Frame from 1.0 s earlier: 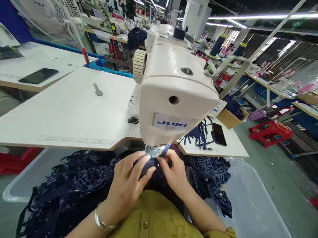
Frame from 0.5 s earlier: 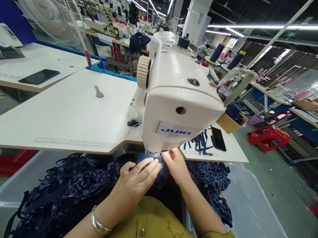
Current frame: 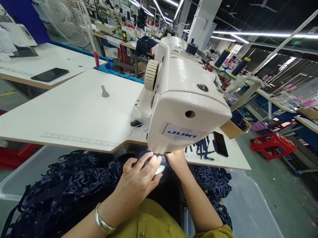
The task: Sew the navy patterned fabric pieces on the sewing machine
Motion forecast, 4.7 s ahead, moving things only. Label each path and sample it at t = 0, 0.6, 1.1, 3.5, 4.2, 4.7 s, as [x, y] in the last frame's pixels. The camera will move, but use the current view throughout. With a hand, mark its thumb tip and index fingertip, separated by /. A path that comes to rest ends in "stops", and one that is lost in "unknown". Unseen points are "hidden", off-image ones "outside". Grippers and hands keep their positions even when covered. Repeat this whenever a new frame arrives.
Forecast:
navy patterned fabric garment: [152, 161] [152, 160] [152, 161] [164, 184] [155, 179] [161, 177]
left hand: [160, 172]/[164, 161] [161, 171]/[165, 161] [159, 172]/[162, 161] [164, 197]/[159, 191] [147, 172]/[157, 164] [152, 171]/[165, 164]
right hand: [165, 146]/[161, 151] [165, 146]/[158, 147] [166, 147]/[162, 142] [165, 174]/[166, 170] [163, 169]/[157, 161] [167, 156]/[166, 154]

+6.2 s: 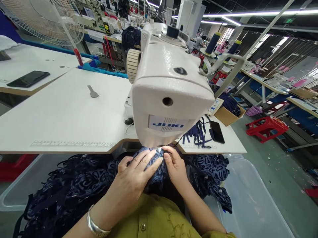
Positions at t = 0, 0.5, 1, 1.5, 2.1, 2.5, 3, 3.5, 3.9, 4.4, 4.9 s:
navy patterned fabric garment: [156, 172] [156, 173] [157, 172] [158, 169] [159, 166] [159, 165] [158, 166] [161, 166] [157, 170] [159, 170] [159, 168]
left hand: [144, 170]/[162, 160] [147, 171]/[163, 161] [148, 170]/[163, 160] [149, 167]/[159, 155] [148, 164]/[157, 153] [148, 164]/[157, 152] [149, 163]/[155, 152] [154, 164]/[157, 153] [147, 169]/[158, 155] [150, 170]/[158, 155] [150, 169]/[158, 154]
right hand: [166, 155]/[161, 149] [165, 160]/[158, 151] [165, 159]/[159, 151] [163, 146]/[165, 147] stops

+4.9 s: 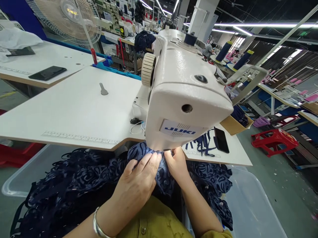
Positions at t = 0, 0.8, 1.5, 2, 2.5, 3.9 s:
navy patterned fabric garment: [161, 172] [160, 170] [163, 173] [169, 174] [173, 182] [159, 170]
left hand: [153, 172]/[162, 157] [148, 170]/[157, 157] [151, 177]/[164, 162] [155, 183]/[162, 164] [155, 188]/[160, 171] [154, 174]/[164, 165]
right hand: [167, 149]/[166, 148] [169, 146]/[170, 148] [169, 161]/[166, 168] [187, 159]/[186, 155] [190, 167]/[188, 162] [171, 154]/[171, 153]

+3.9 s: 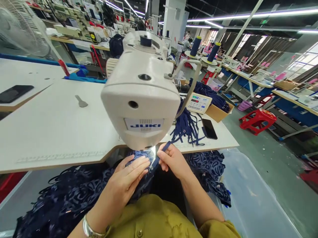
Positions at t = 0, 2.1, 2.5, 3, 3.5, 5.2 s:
navy patterned fabric garment: [148, 169] [147, 174] [150, 176] [151, 174] [150, 174] [140, 156]
left hand: [143, 174]/[151, 163] [148, 169]/[153, 159] [148, 165]/[151, 155] [150, 165]/[151, 155] [149, 168]/[148, 155] [150, 170]/[147, 161]
right hand: [158, 151]/[159, 151] [152, 145]/[148, 141] [149, 143]/[146, 140] [148, 140]/[144, 137] [147, 141]/[144, 135] unknown

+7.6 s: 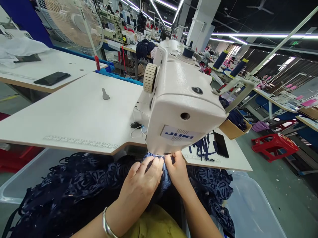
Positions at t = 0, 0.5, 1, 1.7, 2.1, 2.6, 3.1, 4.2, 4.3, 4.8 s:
navy patterned fabric garment: [163, 177] [165, 170] [169, 170] [156, 163] [155, 161] [154, 161] [153, 160] [158, 161] [158, 161] [175, 222]
left hand: [160, 170]/[165, 160] [160, 171]/[162, 160] [169, 184]/[164, 161] [147, 175]/[161, 166] [146, 176]/[161, 166] [147, 175]/[160, 164] [146, 174]/[160, 164] [148, 174]/[161, 163] [148, 176]/[162, 166] [159, 205]/[151, 210]
right hand: [167, 155]/[167, 156] [181, 165]/[181, 166] [191, 165]/[193, 173] [171, 161]/[167, 154] [167, 157]/[161, 158] [166, 154]/[166, 163] [166, 154]/[165, 163] [169, 155]/[167, 154] [168, 158]/[167, 156] [221, 218]/[205, 219]

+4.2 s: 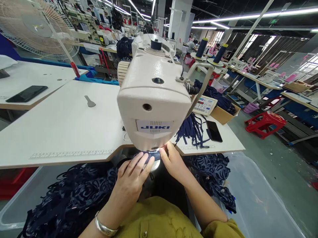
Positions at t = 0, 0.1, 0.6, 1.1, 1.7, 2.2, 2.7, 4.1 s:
navy patterned fabric garment: [151, 157] [151, 157] [171, 209] [167, 174] [158, 185] [149, 195] [150, 195] [152, 190]
left hand: [144, 172]/[154, 159] [144, 174]/[155, 162] [155, 197]/[151, 203] [67, 202]/[67, 203] [113, 169]/[115, 170] [142, 184]/[150, 175] [142, 188]/[152, 178] [148, 179]/[150, 177]
right hand: [162, 150]/[160, 149] [161, 153]/[161, 151] [207, 196]/[197, 200] [226, 143]/[226, 145] [173, 166]/[172, 163] [153, 177]/[151, 178] [153, 177]/[152, 182] [160, 180]/[158, 183]

